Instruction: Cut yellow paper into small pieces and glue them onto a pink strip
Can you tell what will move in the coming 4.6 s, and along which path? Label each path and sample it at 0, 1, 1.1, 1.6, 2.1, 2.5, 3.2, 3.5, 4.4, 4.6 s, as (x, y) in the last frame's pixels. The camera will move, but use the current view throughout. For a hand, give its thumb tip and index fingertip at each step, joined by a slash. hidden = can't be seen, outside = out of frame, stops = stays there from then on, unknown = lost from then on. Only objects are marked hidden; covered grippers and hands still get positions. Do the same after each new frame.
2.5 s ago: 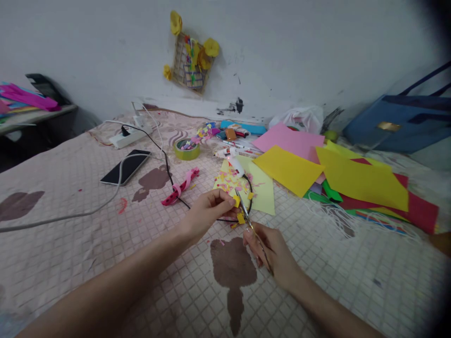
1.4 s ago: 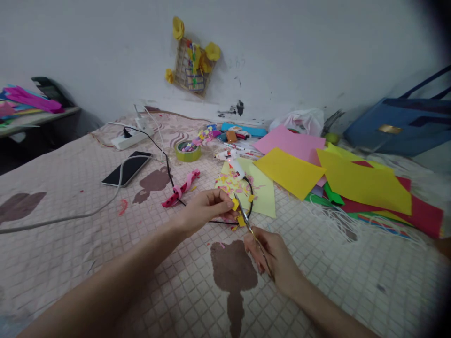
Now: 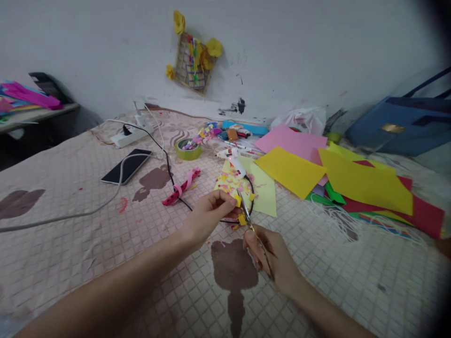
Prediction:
gold-handled scissors: (253, 231) (253, 230) (253, 230) (258, 220) (263, 219) (258, 224) (259, 230) (258, 231) (266, 213) (262, 214)
small yellow paper piece: (237, 200) (238, 201) (238, 201) (239, 202) (242, 209) (242, 208) (239, 210) (239, 210) (249, 218) (248, 223)
left hand: (239, 201)/(235, 205) (240, 201)/(235, 206) (240, 202)/(235, 206) (240, 202)/(235, 206) (244, 209)/(239, 213) (242, 207)/(237, 211) (243, 211)/(237, 214) (242, 211)/(236, 213) (248, 215)/(248, 214) (249, 224)/(252, 216)
right hand: (245, 230)/(246, 250) (245, 231)/(247, 251) (245, 230)/(246, 251) (253, 223)/(247, 243) (251, 221)/(249, 237) (253, 222)/(249, 246) (252, 231)/(255, 254) (253, 231)/(257, 255) (249, 225)/(259, 240) (252, 229)/(259, 238)

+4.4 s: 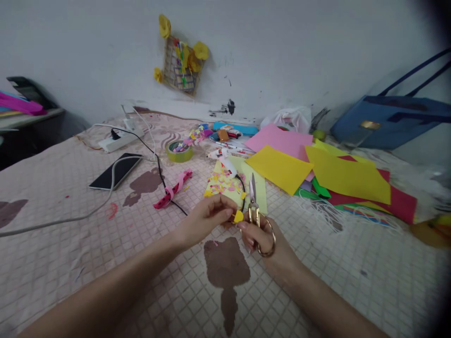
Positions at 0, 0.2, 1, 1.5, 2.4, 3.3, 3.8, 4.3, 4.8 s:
gold-handled scissors: (254, 210) (250, 211) (255, 210) (246, 220) (242, 228) stops
small yellow paper piece: (239, 216) (238, 221) (237, 224) (230, 205) (227, 199) stops
left hand: (237, 213)/(238, 212) (238, 221)/(241, 214) (241, 226)/(235, 228) (231, 203)/(226, 208) (227, 200)/(223, 203) stops
right hand: (239, 223)/(249, 236) (242, 226)/(249, 235) (242, 225)/(243, 232) (241, 219)/(239, 240) (232, 230)/(239, 247) stops

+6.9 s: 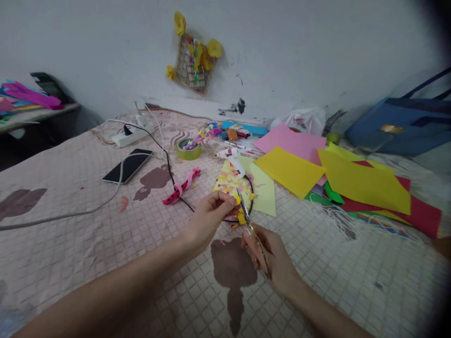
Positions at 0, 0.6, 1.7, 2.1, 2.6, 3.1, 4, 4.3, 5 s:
gold-handled scissors: (252, 231) (252, 230) (251, 229) (251, 229) (251, 230) (251, 228) (252, 226) (267, 211) (266, 212)
small yellow paper piece: (237, 199) (237, 199) (237, 199) (237, 198) (236, 199) (237, 199) (237, 199) (246, 225) (246, 221)
left hand: (239, 199)/(234, 204) (239, 200)/(234, 204) (238, 199)/(234, 204) (238, 199)/(234, 204) (237, 200)/(233, 204) (237, 199)/(234, 203) (236, 198)/(233, 203) (250, 226)/(243, 228) (253, 224)/(247, 227)
right hand: (243, 231)/(248, 249) (243, 230)/(249, 249) (244, 229)/(248, 250) (241, 230)/(249, 248) (242, 231)/(245, 249) (243, 230)/(246, 250) (245, 226)/(246, 247) (253, 220)/(254, 229) (251, 223)/(254, 231)

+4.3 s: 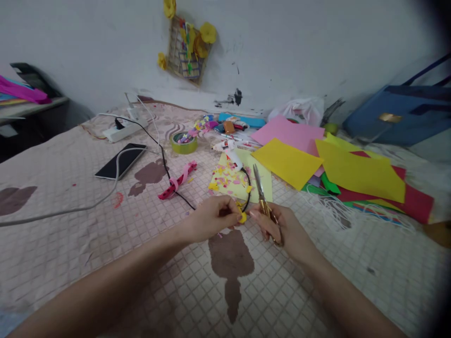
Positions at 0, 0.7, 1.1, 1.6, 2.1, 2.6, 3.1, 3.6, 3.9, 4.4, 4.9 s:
gold-handled scissors: (264, 203) (263, 204) (254, 216) (250, 220) stops
small yellow paper piece: (242, 217) (243, 213) (233, 193) stops
left hand: (247, 218)/(239, 220) (250, 217)/(243, 219) (235, 194)/(229, 198) (235, 193)/(228, 196) (236, 194)/(227, 196) (235, 192)/(228, 195) (236, 194)/(231, 197) (235, 193)/(229, 196) stops
right hand: (250, 212)/(251, 221) (248, 215)/(250, 223) (248, 216)/(250, 235) (239, 226)/(248, 239) (242, 223)/(247, 240) (243, 222)/(247, 240) (244, 220)/(248, 240) (243, 222)/(247, 241) (242, 222)/(248, 242) stops

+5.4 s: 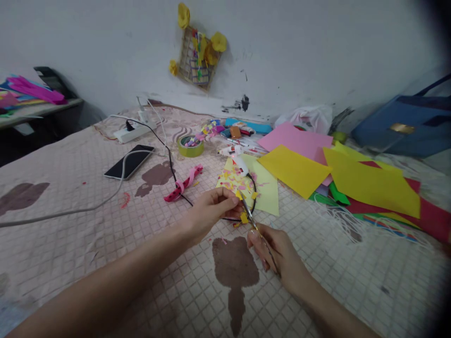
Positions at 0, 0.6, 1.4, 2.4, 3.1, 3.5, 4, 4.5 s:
gold-handled scissors: (255, 228) (253, 231) (255, 231) (254, 232) (258, 236) (259, 236) (260, 235) (270, 213)
small yellow paper piece: (240, 196) (240, 195) (238, 197) (229, 203) (229, 209) (230, 209) (229, 209) (244, 207)
left hand: (242, 200)/(237, 202) (242, 200)/(238, 204) (239, 197)/(233, 200) (231, 206)/(226, 204) (229, 212)/(227, 210) (229, 212)/(227, 210) (230, 212)/(226, 210) (246, 210)/(241, 211)
right hand: (249, 230)/(251, 249) (245, 233)/(245, 249) (247, 232)/(249, 251) (251, 236)/(255, 259) (254, 241)/(265, 263) (253, 242)/(271, 263) (253, 241)/(269, 261) (256, 221)/(252, 230)

